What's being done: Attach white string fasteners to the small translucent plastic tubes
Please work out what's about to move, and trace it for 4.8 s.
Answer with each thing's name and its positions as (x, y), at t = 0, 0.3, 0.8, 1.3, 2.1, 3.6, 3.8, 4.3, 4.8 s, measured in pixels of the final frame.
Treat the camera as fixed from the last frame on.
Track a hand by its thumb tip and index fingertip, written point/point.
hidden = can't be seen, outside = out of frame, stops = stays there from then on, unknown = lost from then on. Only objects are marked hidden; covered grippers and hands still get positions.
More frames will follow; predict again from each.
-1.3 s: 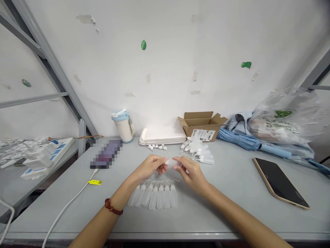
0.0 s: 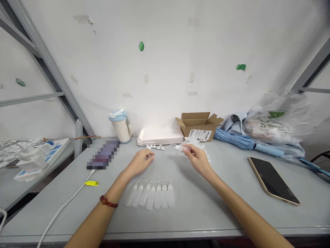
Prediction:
small translucent plastic tube: (185, 147) (193, 141) (193, 144) (194, 143) hidden hidden hidden hidden hidden
small translucent plastic tube: (171, 196) (171, 196) (171, 196) (171, 196) (171, 196) (174, 187) (178, 179) (178, 166) (167, 164)
small white fastener cap: hidden hidden hidden (151, 154) (153, 157) (155, 159) (156, 158) (156, 158) (162, 157)
left hand: (154, 157)/(156, 156) (149, 154)/(153, 149) (150, 156)/(155, 155) (148, 156)/(155, 155) (152, 158)/(156, 157) (154, 159)/(160, 158) (154, 160)/(160, 158) (157, 160)/(161, 158) (164, 157)/(166, 155)
right hand: (184, 149)/(182, 148) (196, 142)/(193, 139) (195, 146)/(192, 142) (196, 144)/(193, 139) (177, 178)/(179, 178) (178, 197)/(174, 200) (180, 186)/(177, 190) (177, 177)/(174, 180) (171, 173)/(168, 175)

